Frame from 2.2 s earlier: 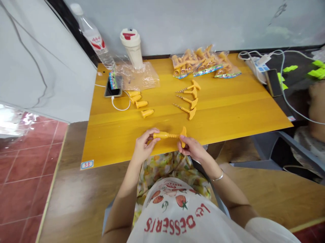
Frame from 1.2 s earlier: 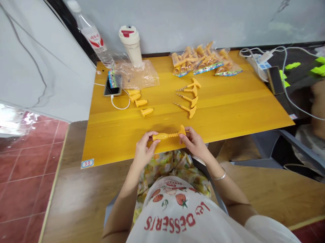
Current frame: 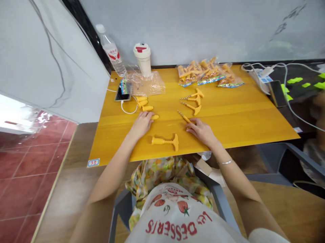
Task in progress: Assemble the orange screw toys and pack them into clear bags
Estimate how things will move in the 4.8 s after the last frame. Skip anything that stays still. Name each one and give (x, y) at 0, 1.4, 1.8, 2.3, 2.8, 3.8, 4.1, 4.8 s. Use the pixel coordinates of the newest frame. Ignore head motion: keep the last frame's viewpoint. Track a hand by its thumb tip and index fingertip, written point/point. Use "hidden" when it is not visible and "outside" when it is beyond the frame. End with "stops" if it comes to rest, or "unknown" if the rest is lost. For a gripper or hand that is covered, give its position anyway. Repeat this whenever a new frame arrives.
orange T-handle corkscrew: (187, 120) (174, 113) (176, 113) (173, 110) (177, 114) (175, 117) (174, 113) (171, 126)
orange corkscrew cap: (154, 117) (159, 111) (161, 114) (157, 111) (162, 114) (161, 118) (158, 116) (159, 126)
left hand: (153, 120)/(155, 115) (161, 109)/(159, 112) (163, 114)/(161, 113) (160, 110)/(157, 110) (165, 115)/(162, 113) (167, 120)/(166, 116) (165, 117)/(164, 114) (164, 129)/(162, 127)
right hand: (187, 129)/(187, 127) (180, 106)/(174, 107) (179, 106)/(178, 124) (177, 115)/(172, 110) (180, 105)/(175, 107) (178, 108)/(175, 113) (177, 115)/(173, 109) (191, 110)/(192, 108)

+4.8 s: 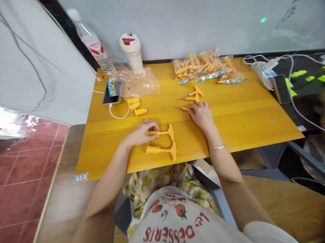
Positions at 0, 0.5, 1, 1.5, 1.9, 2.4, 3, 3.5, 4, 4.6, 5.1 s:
orange T-handle corkscrew: (187, 109) (173, 111) (167, 115) (168, 120) (171, 120) (171, 117) (171, 118) (169, 116) (165, 123) stops
orange T-handle corkscrew: (193, 99) (193, 99) (193, 99) (193, 99) (193, 99) (193, 99) (193, 99) (193, 99) (192, 99) (177, 103) (174, 104)
orange corkscrew cap: (141, 111) (141, 113) (153, 117) (153, 120) (155, 121) (150, 119) (152, 120) (151, 118) (150, 125) (150, 129) (150, 129)
orange corkscrew cap: (135, 105) (135, 105) (135, 105) (135, 105) (135, 105) (135, 105) (135, 105) (135, 105) (135, 105) (136, 108) (151, 111)
left hand: (159, 135)/(157, 133) (142, 116)/(139, 111) (152, 120)/(153, 115) (157, 124)/(156, 117) (160, 124)/(158, 118) (155, 120)/(153, 117) (156, 122)/(155, 117) (154, 119)/(152, 116) (155, 127)/(152, 126) (137, 110)/(135, 106) (151, 115)/(149, 109)
right hand: (189, 111)/(190, 109) (179, 112)/(176, 110) (174, 116)/(168, 114) (167, 120)/(166, 116) (170, 112)/(168, 117) (168, 129)/(168, 110) (177, 106)/(169, 115) (173, 110)/(172, 124) (193, 101)/(195, 96) (181, 103)/(180, 100) (177, 105)/(176, 101)

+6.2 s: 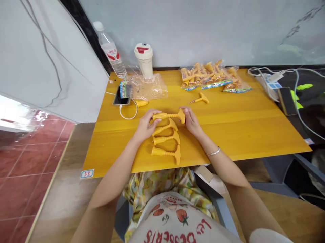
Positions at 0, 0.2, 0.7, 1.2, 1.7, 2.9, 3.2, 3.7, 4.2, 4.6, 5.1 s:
orange T-handle corkscrew: (170, 126) (170, 126) (171, 127) (178, 125) stops
orange T-handle corkscrew: (177, 115) (176, 114) (165, 109) (170, 117) (170, 117) (170, 117) (170, 117) (170, 117) hidden hidden hidden
orange T-handle corkscrew: (201, 99) (201, 99) (201, 99) (201, 99) (195, 98) (178, 112) (174, 106) (165, 106) (170, 103) stops
orange corkscrew cap: (158, 130) (158, 130) (157, 131) (161, 132) (161, 132) (161, 132) (161, 132) (161, 132) (159, 131) (159, 124) (160, 121)
orange corkscrew cap: (159, 117) (158, 116) (152, 114) (160, 120) (160, 120) (160, 120) (160, 120) (158, 121) (159, 120) (160, 115) (157, 114)
orange corkscrew cap: (142, 103) (142, 103) (142, 103) (143, 103) (153, 105) (163, 110) (159, 108) (154, 108) (160, 106) stops
left hand: (161, 119)/(161, 114) (159, 118)/(159, 113) (154, 115)/(153, 112) (147, 109)/(146, 103) (152, 108)/(151, 103) (164, 113)/(164, 109) (160, 111)/(159, 107) (155, 109)/(153, 106) (150, 112)/(155, 106) (144, 119)/(148, 109) (173, 148)/(168, 130)
right hand: (185, 108)/(177, 113) (178, 116)/(176, 118) (172, 122)/(170, 122) (201, 100)/(201, 95) (192, 100)/(192, 97) (185, 100)/(177, 112) (178, 107)/(177, 109) (172, 116)/(170, 114) (160, 128)/(162, 112) (161, 125)/(162, 110) (164, 122)/(163, 111)

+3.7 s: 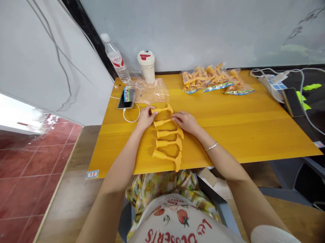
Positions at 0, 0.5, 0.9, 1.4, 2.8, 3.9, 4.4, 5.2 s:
orange corkscrew with cap: (168, 158) (168, 158) (168, 158) (173, 152) (171, 148) stops
orange T-handle corkscrew: (166, 109) (171, 106) (171, 106) (171, 106) (171, 106) (176, 104) (183, 107) (171, 106)
orange corkscrew cap: (162, 134) (161, 134) (161, 127) (162, 124) stops
orange corkscrew cap: (159, 124) (160, 123) (161, 118) (158, 117) stops
orange corkscrew cap: (155, 111) (161, 109) (161, 109) (161, 109) hidden (168, 98) (168, 103) (161, 95)
clear plastic bag with blue header: (148, 92) (148, 92) (148, 92) (148, 92) (148, 91) (151, 91) (154, 96) (160, 96)
left hand: (157, 112)/(155, 109) (152, 115)/(157, 109) (146, 122)/(150, 113) (174, 150)/(169, 133) (169, 96)/(158, 83) (150, 96)/(153, 95) (155, 104)/(157, 104) (173, 113)/(174, 114)
right hand: (173, 118)/(171, 117) (162, 130)/(163, 115) (162, 128)/(163, 113) (166, 125)/(165, 114) (184, 111)/(187, 103) (177, 112)/(175, 110) (191, 104)/(187, 106) (174, 110)/(174, 110)

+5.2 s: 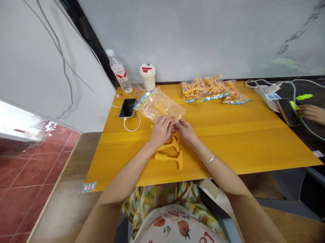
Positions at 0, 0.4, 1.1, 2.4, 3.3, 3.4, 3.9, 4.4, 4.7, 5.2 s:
orange T-handle corkscrew: (176, 136) (176, 136) (176, 136) (176, 136) (176, 136) (176, 136) (176, 136) (176, 136) (183, 135) (206, 135)
orange T-handle corkscrew: (169, 125) (169, 125) (169, 125) (203, 122) hidden hidden hidden (171, 121) stops
orange T-handle corkscrew: (171, 117) (176, 115) (173, 112) (174, 112) (173, 115) (173, 117) (173, 116) stops
orange corkscrew cap: (162, 133) (162, 133) (162, 133) (162, 133) (162, 133) (162, 133) (162, 133) (162, 133) (168, 130) (191, 130)
orange corkscrew cap: (153, 126) (153, 126) hidden (185, 113) (163, 114) (160, 117) (160, 114) stops
orange corkscrew cap: (161, 109) (168, 104) (165, 105) (169, 103) (167, 108) (165, 111) (166, 108) stops
clear plastic bag with blue header: (160, 107) (161, 107) (165, 109) (168, 110) (165, 113) (164, 115) (164, 113) (168, 115) (168, 115) (171, 117)
left hand: (173, 123)/(174, 124) (177, 127)/(179, 129) (162, 114)/(160, 110) (172, 122)/(169, 110) (181, 129)/(182, 130) (183, 131)/(183, 132) (181, 130)/(181, 131) (163, 136)/(163, 132) (170, 134)/(170, 129) (159, 115)/(157, 109)
right hand: (174, 121)/(173, 120) (180, 115)/(182, 121) (176, 117)/(175, 110) (202, 119)/(201, 118) (172, 125)/(173, 117) (172, 126)/(172, 118) (176, 123)/(172, 114) (181, 133)/(181, 132) (184, 133)/(182, 132) (208, 133)/(206, 132)

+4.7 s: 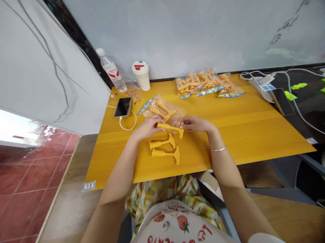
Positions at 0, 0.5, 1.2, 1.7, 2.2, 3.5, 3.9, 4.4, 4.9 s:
orange T-handle corkscrew: (168, 141) (168, 141) (168, 141) (168, 141) (168, 141) (200, 103) (192, 108) (187, 110) (180, 112)
orange T-handle corkscrew: (177, 130) (200, 129) (179, 118) (165, 112) (167, 111) hidden hidden hidden hidden
orange T-handle corkscrew: (167, 117) (167, 117) (160, 116) (159, 116) (160, 116) hidden hidden hidden hidden
orange T-handle corkscrew: (170, 112) (170, 112) (166, 111) (163, 113) (163, 113) hidden hidden hidden hidden
orange corkscrew cap: (155, 144) (155, 144) (155, 144) (155, 144) (155, 144) (209, 96) (205, 103) (197, 105) (191, 109)
orange corkscrew cap: (162, 126) (186, 125) (168, 111) (161, 104) (162, 104) hidden hidden hidden hidden
left hand: (165, 130)/(166, 125) (154, 112)/(151, 106) (151, 116)/(148, 108) (151, 117)/(147, 107) (154, 116)/(150, 105) (171, 119)/(169, 108) (181, 117)/(176, 108) (179, 114)/(177, 109) (173, 107)/(172, 107)
right hand: (180, 128)/(178, 128) (203, 126)/(201, 126) (184, 117)/(183, 114) (168, 113)/(167, 110) (176, 113)/(174, 111) (199, 98)/(208, 87) (203, 98)/(201, 100) (193, 102)/(197, 104) (186, 106)/(189, 108)

